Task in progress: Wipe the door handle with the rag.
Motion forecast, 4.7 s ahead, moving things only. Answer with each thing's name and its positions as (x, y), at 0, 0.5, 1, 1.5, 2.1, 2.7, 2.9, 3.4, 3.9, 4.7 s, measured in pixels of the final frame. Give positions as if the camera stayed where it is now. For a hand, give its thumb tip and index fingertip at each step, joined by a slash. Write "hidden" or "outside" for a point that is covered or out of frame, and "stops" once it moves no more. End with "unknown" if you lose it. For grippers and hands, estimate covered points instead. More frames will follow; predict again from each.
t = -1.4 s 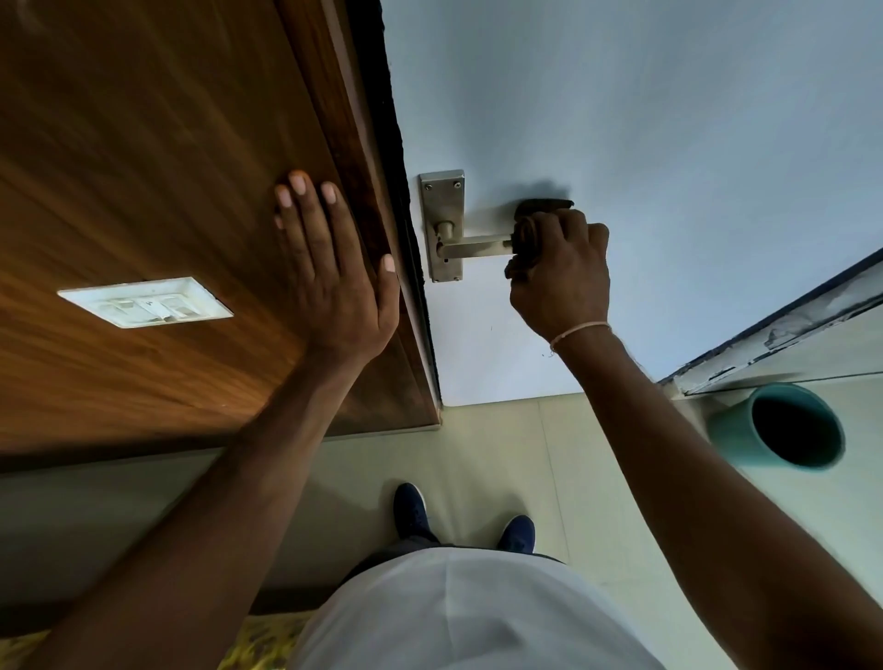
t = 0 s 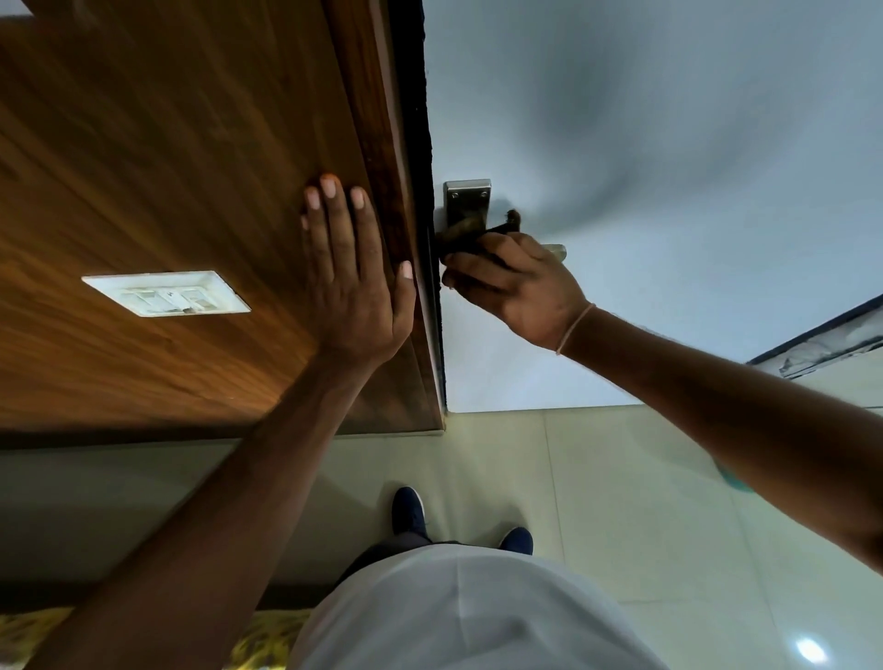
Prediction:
brown rag: (475, 240) (480, 239) (485, 244) (551, 288) (473, 282) (574, 258) (571, 236) (509, 310) (496, 280) (472, 272)
right hand: (478, 268)/(458, 266) (492, 255)/(478, 258) (496, 254)/(479, 260) (540, 292)/(583, 287) (485, 281)/(480, 271) (584, 270)/(576, 246) (561, 259)/(552, 226) (510, 305)/(507, 299) (515, 279)/(513, 265) (477, 266)/(490, 264)

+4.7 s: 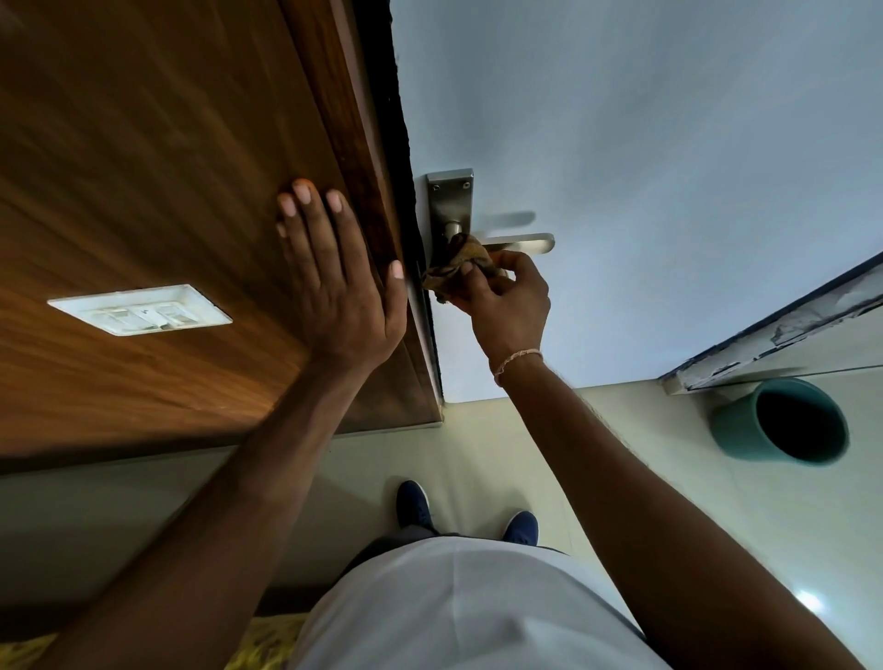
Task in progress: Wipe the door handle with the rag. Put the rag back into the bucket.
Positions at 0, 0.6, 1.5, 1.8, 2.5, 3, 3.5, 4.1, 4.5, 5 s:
brown rag: (459, 267) (540, 257) (782, 368) outside outside outside outside outside outside outside
left hand: (383, 254)/(318, 200) (383, 256)/(319, 198) (698, 330)/(705, 379) outside outside outside outside outside outside outside
right hand: (464, 260)/(478, 257) (562, 258)/(575, 256) (828, 405)/(872, 402) outside outside outside outside outside outside outside

